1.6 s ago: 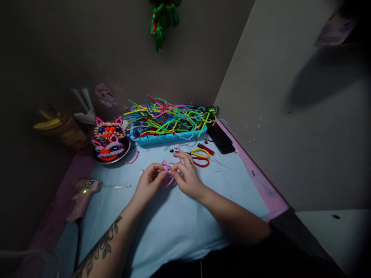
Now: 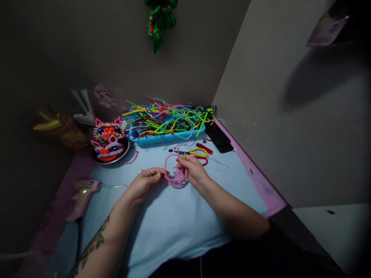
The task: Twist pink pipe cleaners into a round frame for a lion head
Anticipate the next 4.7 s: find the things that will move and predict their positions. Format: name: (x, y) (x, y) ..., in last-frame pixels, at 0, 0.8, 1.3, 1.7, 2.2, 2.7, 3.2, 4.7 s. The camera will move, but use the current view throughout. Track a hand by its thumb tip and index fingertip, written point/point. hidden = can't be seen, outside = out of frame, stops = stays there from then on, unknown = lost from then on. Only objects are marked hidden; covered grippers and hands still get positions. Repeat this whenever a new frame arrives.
pink pipe cleaner ring: (174, 169) (167, 164) (166, 161) (166, 159) (163, 165) (153, 169) (155, 164) (163, 171)
bunch of bent pink pipe cleaners: (179, 176) (170, 176) (173, 162) (174, 160) (173, 169) (173, 165) (170, 166) (170, 162)
right hand: (178, 158)/(180, 162) (170, 170)/(171, 173) (173, 171)/(169, 171) (173, 172)/(169, 173) (174, 171)/(172, 172) (172, 174)/(170, 176) (169, 173)/(167, 172) (173, 171)/(170, 173)

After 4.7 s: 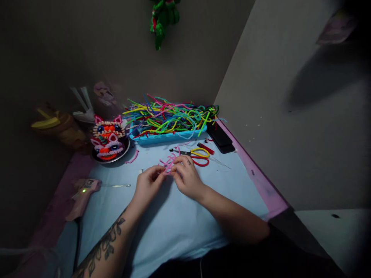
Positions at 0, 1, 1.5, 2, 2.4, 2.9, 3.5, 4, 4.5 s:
pink pipe cleaner ring: (163, 171) (156, 164) (167, 174) (171, 178) (171, 179) (170, 176) (167, 171) (167, 173) (168, 176)
bunch of bent pink pipe cleaners: (172, 161) (181, 152) (183, 146) stops
left hand: (168, 173)/(166, 171) (151, 162)/(149, 161) (161, 168)/(160, 169) (167, 173)/(164, 181) (164, 172)/(168, 175) (163, 173)/(166, 172) (158, 168)/(157, 168) (160, 168)/(158, 170) (156, 163)/(163, 166)
right hand: (174, 171)/(171, 173) (188, 153)/(188, 155) (173, 166)/(172, 165) (174, 165)/(175, 169) (172, 168)/(174, 172) (172, 166)/(172, 171) (173, 165)/(173, 170) (174, 164)/(169, 168) (173, 167)/(173, 171)

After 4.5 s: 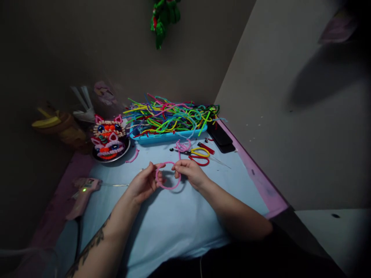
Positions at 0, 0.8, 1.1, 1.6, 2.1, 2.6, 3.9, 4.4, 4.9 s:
pink pipe cleaner ring: (168, 175) (169, 170) (168, 175) (167, 170) (167, 171) (169, 180) (169, 173) (134, 152) (142, 155)
left hand: (156, 162)/(163, 165) (161, 167)/(160, 171) (159, 165)/(164, 173) (156, 163)/(156, 169) (159, 166)/(159, 169) (162, 168)/(162, 176) (160, 167)/(160, 171) (127, 157)/(127, 158) (133, 160)/(135, 159)
right hand: (174, 166)/(173, 170) (176, 162)/(171, 165) (174, 165)/(171, 172) (176, 164)/(173, 170) (176, 163)/(171, 169) (172, 170)/(171, 175) (176, 161)/(169, 167) (180, 160)/(175, 165) (173, 163)/(170, 159)

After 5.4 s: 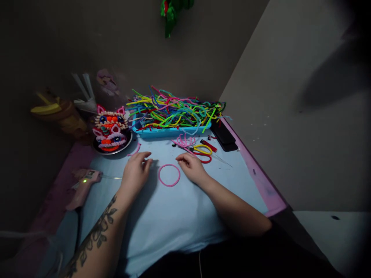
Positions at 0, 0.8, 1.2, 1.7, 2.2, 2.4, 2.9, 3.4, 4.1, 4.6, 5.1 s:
left hand: (152, 159)/(152, 155) (165, 179)/(166, 167) (162, 174)/(161, 173) (162, 174)/(160, 172) (184, 181)/(181, 160) (187, 186)/(186, 166) (161, 166)/(163, 167) (164, 176)/(164, 177) (166, 174)/(174, 165) stops
right hand: (180, 162)/(176, 161) (175, 176)/(169, 167) (176, 176)/(170, 166) (176, 176)/(171, 166) (186, 158)/(177, 153) (184, 160)/(176, 155) (179, 162)/(178, 164) (178, 165)/(178, 167) (177, 170)/(172, 170) (177, 170)/(174, 167) (179, 170)/(173, 170)

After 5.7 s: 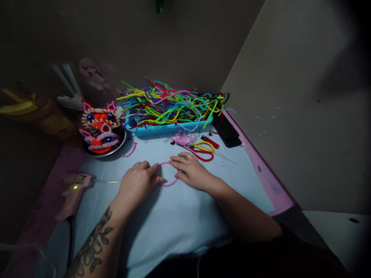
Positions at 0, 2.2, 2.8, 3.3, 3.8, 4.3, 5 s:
pile of multicolored pipe cleaners: (172, 105) (172, 105) (172, 105) (168, 108) (166, 103) (162, 88) (162, 85)
left hand: (160, 178)/(158, 168) (150, 154)/(162, 154) (124, 153)/(132, 153) (131, 156)/(134, 152) (132, 158)/(134, 155) stops
right hand: (176, 175)/(167, 164) (132, 220)/(107, 199) (180, 85)/(174, 86) (162, 98)/(164, 91) (174, 96)/(169, 91) (174, 73)/(169, 66) (175, 74)/(170, 62)

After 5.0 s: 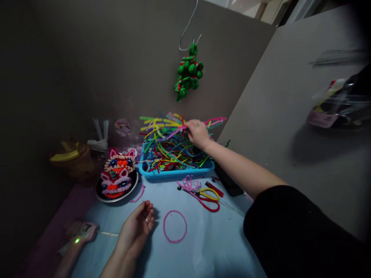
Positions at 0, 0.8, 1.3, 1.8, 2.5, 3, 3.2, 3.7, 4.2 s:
pile of multicolored pipe cleaners: (179, 141) (179, 152) (178, 152) (178, 152) (177, 152) (177, 150) (178, 139) (178, 150) (177, 151)
lime green pipe cleaner: hidden (201, 178) (204, 168) (180, 136) (172, 138) hidden hidden hidden hidden
right hand: (187, 132)/(184, 124) (183, 163)/(173, 157) (210, 161)/(201, 161) (187, 139)/(188, 142) (178, 143)/(178, 136) (179, 141)/(176, 136) (181, 131)/(177, 125) (188, 158)/(177, 154) (168, 142)/(168, 143)

